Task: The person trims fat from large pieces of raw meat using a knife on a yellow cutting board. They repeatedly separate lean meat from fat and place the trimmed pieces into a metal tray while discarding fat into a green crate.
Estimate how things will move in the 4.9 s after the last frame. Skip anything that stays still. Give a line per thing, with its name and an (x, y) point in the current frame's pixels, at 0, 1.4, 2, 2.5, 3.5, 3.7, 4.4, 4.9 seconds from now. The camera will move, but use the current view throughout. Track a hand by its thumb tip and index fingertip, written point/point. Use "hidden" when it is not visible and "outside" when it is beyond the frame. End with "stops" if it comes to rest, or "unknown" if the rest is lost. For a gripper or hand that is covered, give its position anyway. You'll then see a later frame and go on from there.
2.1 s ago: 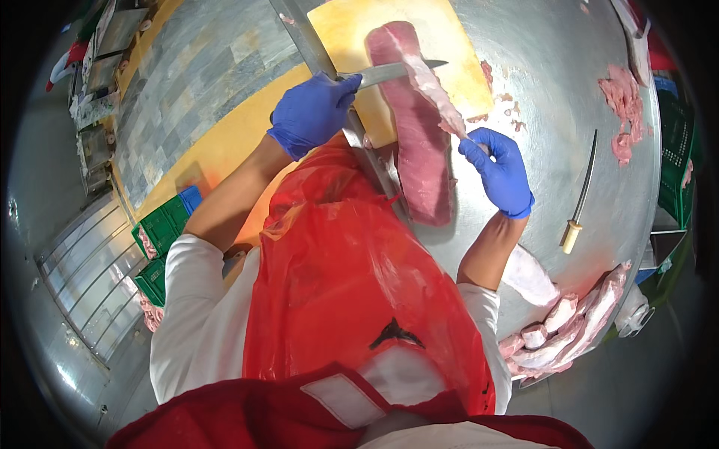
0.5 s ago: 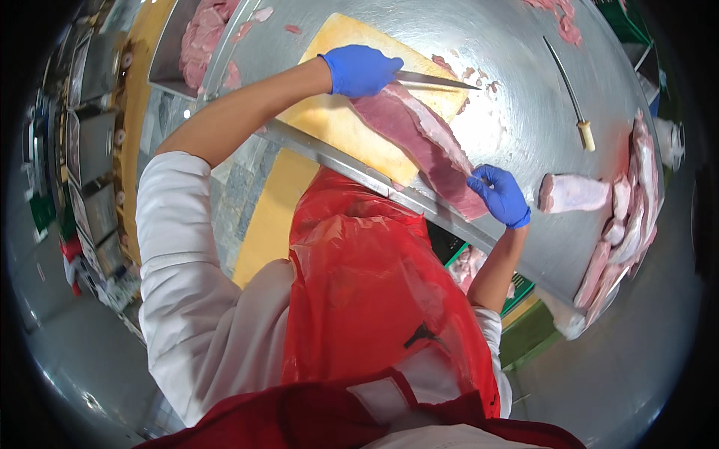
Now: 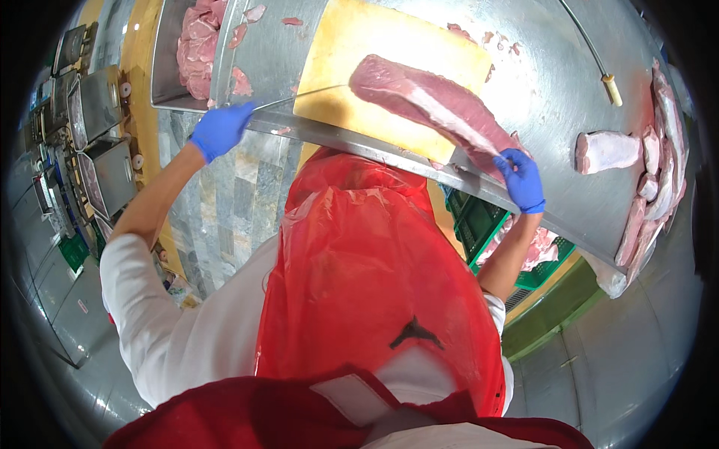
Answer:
large knife with black handle: (276, 102) (402, 68) (297, 115) (417, 84) (274, 133) (323, 116) (239, 83) (270, 102)
long lean pork loin: (443, 107) (461, 111) (456, 110) (464, 116) (464, 116) (461, 111) (364, 29) (382, 53)
narrow strip of white fat: (449, 119) (461, 128) (459, 138) (458, 160) hidden hidden hidden hidden
left hand: (248, 119)/(250, 107) (374, 78)/(366, 76) (271, 132)/(266, 128) (388, 88)/(387, 77) (287, 158)/(292, 160) (325, 137)/(325, 139) (248, 106)/(249, 109) (275, 121)/(273, 115)
right hand: (497, 159)/(500, 159) (500, 182)/(504, 178) (509, 185)/(512, 183) (501, 224)/(509, 220) (494, 219)/(518, 211) (464, 141)/(495, 107) (441, 79)/(440, 24) (425, 112)/(451, 73)

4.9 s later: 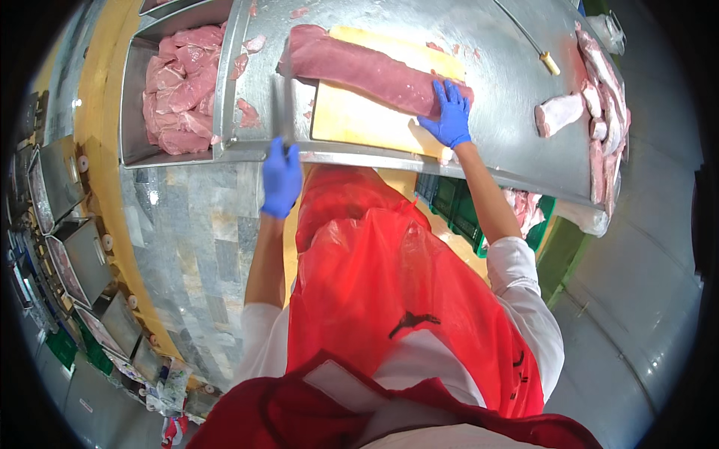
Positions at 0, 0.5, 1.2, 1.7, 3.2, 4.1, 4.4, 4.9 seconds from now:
large knife with black handle: (284, 129) (385, 68) (357, 87) (287, 196) (184, 183) (328, 105) (328, 123) (328, 108)
long lean pork loin: (376, 73) (380, 71) (369, 62) (345, 37) hidden hidden hidden hidden
half piece of lean pork loin: hidden hidden (419, 81) (477, 33) hidden hidden hidden hidden
left hand: (293, 147)/(287, 142) (379, 90)/(372, 83) (353, 107)/(347, 98) (295, 227)/(287, 224) (197, 184)/(201, 187) (334, 143)/(323, 124) (342, 158)/(330, 141) (333, 141)/(324, 123)
right hand: (419, 119)/(435, 81) (411, 104)/(432, 75) (416, 102)/(427, 71) (470, 26)/(460, 28) (218, 92)/(221, 72) (540, 94)/(559, 118) (532, 108)/(553, 119) (559, 140)/(538, 113)

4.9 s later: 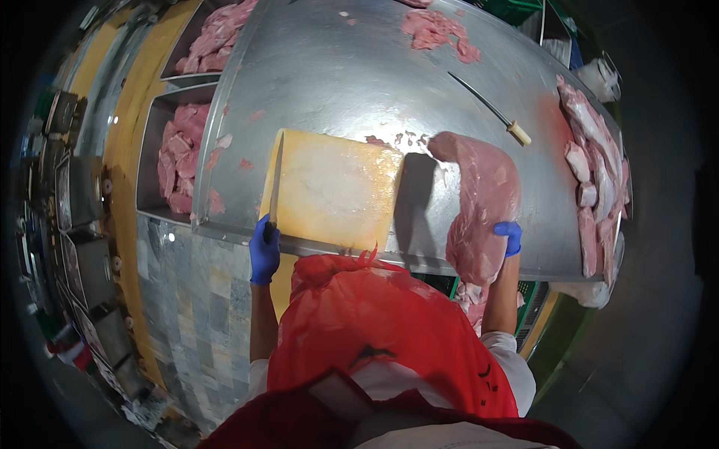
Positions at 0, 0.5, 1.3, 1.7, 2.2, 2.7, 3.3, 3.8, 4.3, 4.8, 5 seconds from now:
large knife with black handle: (274, 204) (240, 238) (299, 190) (302, 223) (305, 212) (236, 234) (308, 201) (312, 221) (320, 202) (329, 216) (329, 224)
pork loin with white fat: (485, 202) (348, 191) (366, 199) stops
long wide sheet of fat: hidden hidden hidden hidden hidden hidden hidden hidden (334, 184) (350, 183) (352, 190)
left hand: (276, 232)/(270, 217) (251, 263)/(243, 251) (297, 204)/(295, 203) (301, 237)/(297, 235) (308, 216)/(306, 218) (241, 246)/(245, 251) (308, 209)/(306, 207) (313, 226)/(311, 223) (322, 213)/(318, 212) (330, 226)/(326, 221) (332, 227)/(328, 223)
right hand: (497, 229)/(479, 200) (395, 228)/(392, 185) (354, 260)/(358, 258) (325, 193)/(332, 167) (328, 190)/(334, 164) (315, 194)/(319, 181) (327, 189)/(333, 191) (331, 186)/(333, 189) (336, 181)/(332, 184) (356, 182)/(357, 186) (359, 189)/(359, 194)

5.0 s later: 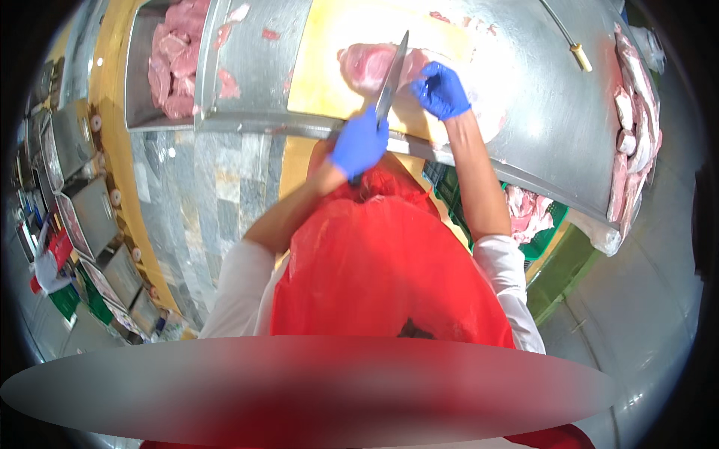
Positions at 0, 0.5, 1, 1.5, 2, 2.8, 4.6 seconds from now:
large knife with black handle: (384, 103) (404, 92) (418, 83) (434, 114) (452, 138) (458, 154) (452, 157)
long wide sheet of fat: (417, 65) (440, 61) (444, 65) (476, 90) (518, 123) (569, 161) hidden
left hand: (390, 107)/(382, 102) (404, 114)/(395, 111) (419, 102)/(414, 92) (432, 132)/(429, 120) (441, 154)/(438, 143) (459, 158)/(458, 148) (444, 172)/(434, 171)
right hand: (426, 65)/(427, 70) (452, 60)/(451, 64) (471, 56)/(473, 61) (505, 86)/(499, 81) (561, 132)/(551, 111) (608, 179)/(607, 168) unknown

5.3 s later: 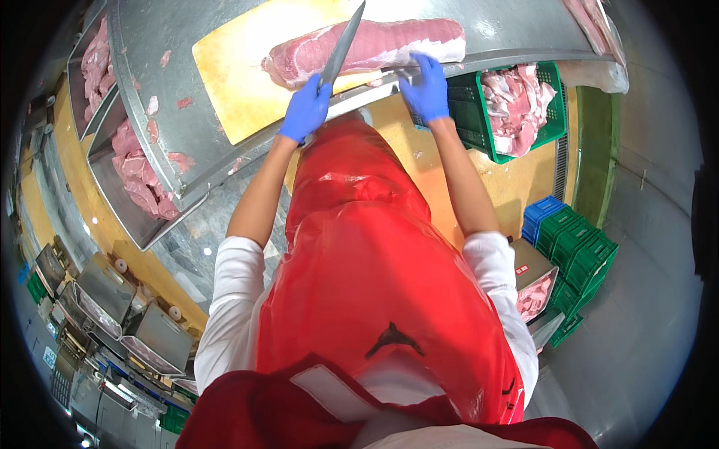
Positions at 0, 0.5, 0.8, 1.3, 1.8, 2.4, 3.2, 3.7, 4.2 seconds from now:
large knife with black handle: (329, 73) (334, 69) (332, 71) (358, 69) (368, 49) (353, 56) (331, 56) (336, 60) (370, 60)
pork loin with white fat: (364, 47) (360, 46) (356, 36) (353, 34) (353, 29) (365, 34) (372, 39) stops
left hand: (326, 86)/(321, 86) (336, 79)/(329, 85) (340, 80)/(338, 89) (366, 73)/(368, 78) (377, 56)/(379, 63) (362, 54)/(368, 64) (335, 64)/(337, 75) (341, 67)/(342, 80) (367, 73)/(358, 74)
right hand: (403, 82)/(413, 57) (395, 55)/(389, 26) (393, 41)/(385, 20) (391, 34)/(385, 17) (392, 35)/(386, 21) (383, 57)/(380, 26) (381, 49)/(385, 49) (384, 54)/(393, 59) (385, 52)/(389, 57)

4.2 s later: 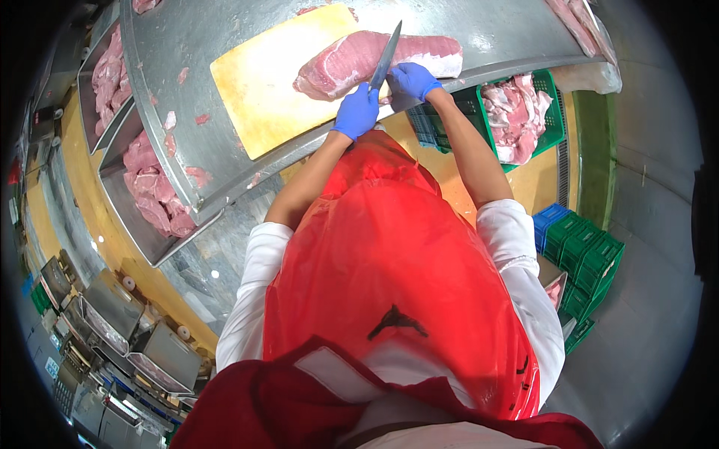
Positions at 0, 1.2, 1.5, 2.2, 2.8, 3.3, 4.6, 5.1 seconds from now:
large knife with black handle: (377, 79) (401, 86) (406, 77) (351, 98) (371, 92) (379, 82) (423, 82) (445, 73)
small fatty meat trimming: hidden hidden hidden hidden hidden hidden (441, 60) (465, 53)
left hand: (375, 91)/(367, 93) (405, 92)/(397, 96) (409, 83)/(400, 86) (361, 102)/(365, 108) (377, 100)/(377, 108) (383, 92)/(382, 100) (427, 91)/(418, 93) (451, 85)/(441, 82)
right hand: (390, 70)/(394, 75) (435, 58)/(435, 71) (460, 32)/(460, 44) (396, 71)/(391, 64) (412, 74)/(411, 68) (410, 73)/(418, 68) (446, 65)/(445, 62) (475, 47)/(475, 55)

